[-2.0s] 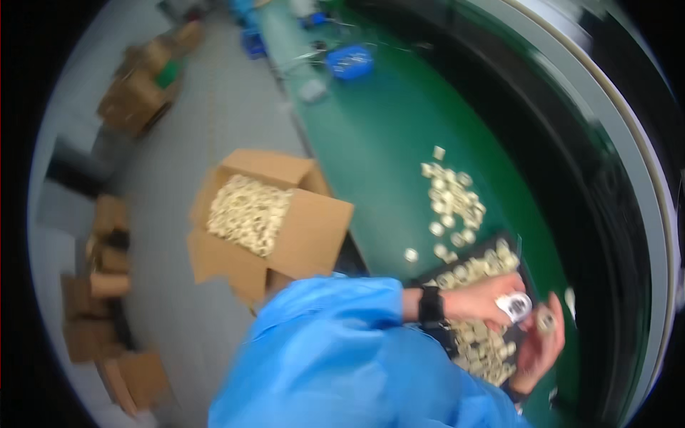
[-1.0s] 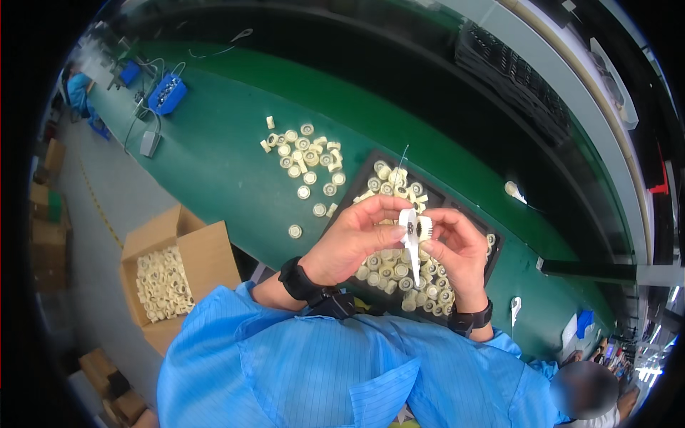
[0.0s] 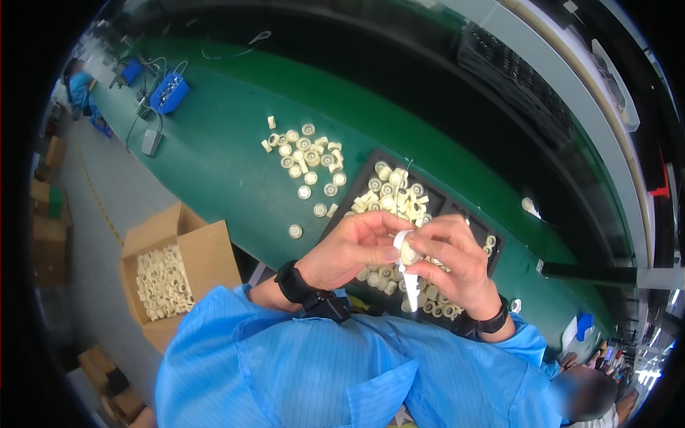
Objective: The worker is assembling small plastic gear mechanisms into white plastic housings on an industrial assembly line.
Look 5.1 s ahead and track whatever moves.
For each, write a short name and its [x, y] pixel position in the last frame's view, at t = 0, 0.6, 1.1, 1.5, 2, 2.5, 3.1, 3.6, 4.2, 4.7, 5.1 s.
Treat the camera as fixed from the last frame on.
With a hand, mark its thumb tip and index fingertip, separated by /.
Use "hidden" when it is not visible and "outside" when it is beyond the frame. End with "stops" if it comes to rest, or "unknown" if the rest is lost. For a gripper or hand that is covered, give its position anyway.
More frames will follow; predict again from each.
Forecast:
white plastic housing with cord: [406, 259] [521, 175] [439, 140] [513, 212] stops
cream plastic gear: [409, 250] [520, 167] [435, 138] [509, 206] stops
white plastic housing with cord: [261, 36] [261, 36] [261, 36] [261, 36] [261, 36] [261, 36] [313, 49] [336, 56] [242, 150] [347, 252] [359, 245]
cream plastic gear: [334, 147] [334, 147] [334, 147] [334, 147] [339, 144] [364, 170] [447, 210] [435, 204] [429, 214] [412, 217] [397, 227]
left hand: [399, 254]/[413, 227] [374, 217]/[381, 202] [294, 178]/[298, 177] [313, 122]/[317, 122] [293, 133]/[295, 127] [364, 175]/[356, 148] [341, 60]/[332, 56] [344, 65]/[331, 59] [327, 148]/[330, 97] [374, 206]/[394, 192] [361, 207]/[389, 196]
right hand: [410, 272]/[416, 235] [506, 177]/[529, 154] [438, 153]/[445, 132] [346, 150]/[350, 139] [342, 153]/[345, 137] [370, 183]/[363, 159] [440, 219]/[444, 202] [431, 214]/[433, 196] [425, 217]/[422, 198] [412, 229]/[404, 198] [397, 240]/[401, 212]

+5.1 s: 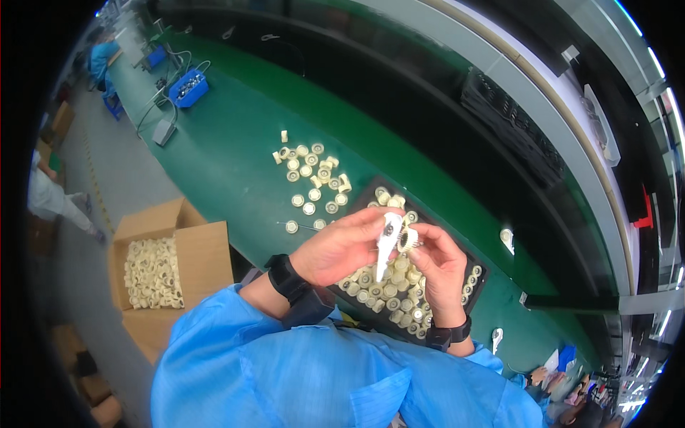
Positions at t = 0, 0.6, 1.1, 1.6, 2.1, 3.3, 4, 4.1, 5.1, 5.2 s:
white plastic housing with cord: [390, 238] [357, 231] [361, 231] [436, 187] [433, 156] [487, 201] stops
cream plastic gear: [408, 240] [388, 233] [379, 236] [418, 181] [434, 159] [484, 197] stops
white plastic housing with cord: [269, 37] [269, 37] [269, 37] [269, 37] [269, 37] [269, 37] [337, 78] [340, 80] [404, 222] [406, 243]
cream plastic gear: hidden hidden hidden hidden hidden [405, 194] [424, 220] [422, 220] [409, 224] [416, 232]
left hand: [379, 216]/[402, 210] [374, 223]/[389, 216] [376, 234]/[391, 219] [387, 213]/[398, 218] [304, 153]/[302, 150] [341, 98]/[340, 95] [336, 82]/[336, 76] [337, 83]/[337, 77] [399, 245]/[404, 215] [392, 249]/[399, 224]
right hand: [408, 252]/[412, 227] [391, 248]/[398, 219] [381, 255]/[389, 228] [435, 194]/[423, 186] [435, 171]/[440, 153] [393, 206]/[402, 185] [417, 227]/[423, 217] [417, 226]/[422, 216] [410, 239]/[411, 211] [416, 246]/[418, 216]

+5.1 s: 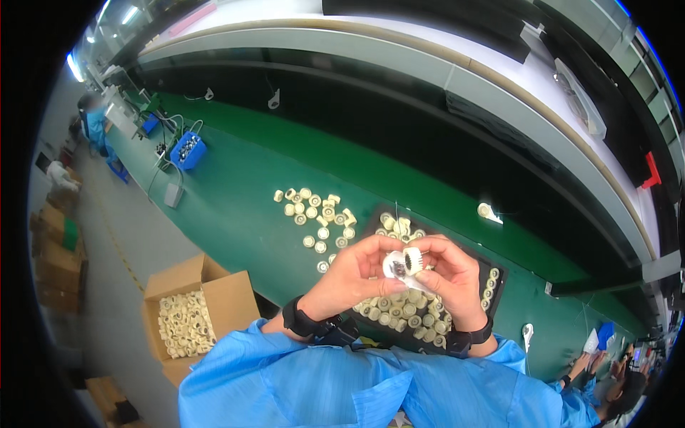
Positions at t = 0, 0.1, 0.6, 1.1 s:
white plastic housing with cord: [398, 269] [402, 294] [364, 294] [359, 284]
cream plastic gear: [413, 260] [421, 267] [451, 274] [418, 273]
left hand: [406, 283]/[408, 251] [399, 288]/[404, 260] [362, 287]/[352, 274] [361, 299]/[352, 283]
right hand: [417, 274]/[413, 246] [423, 281]/[421, 250] [458, 277]/[453, 268] [424, 277]/[420, 265]

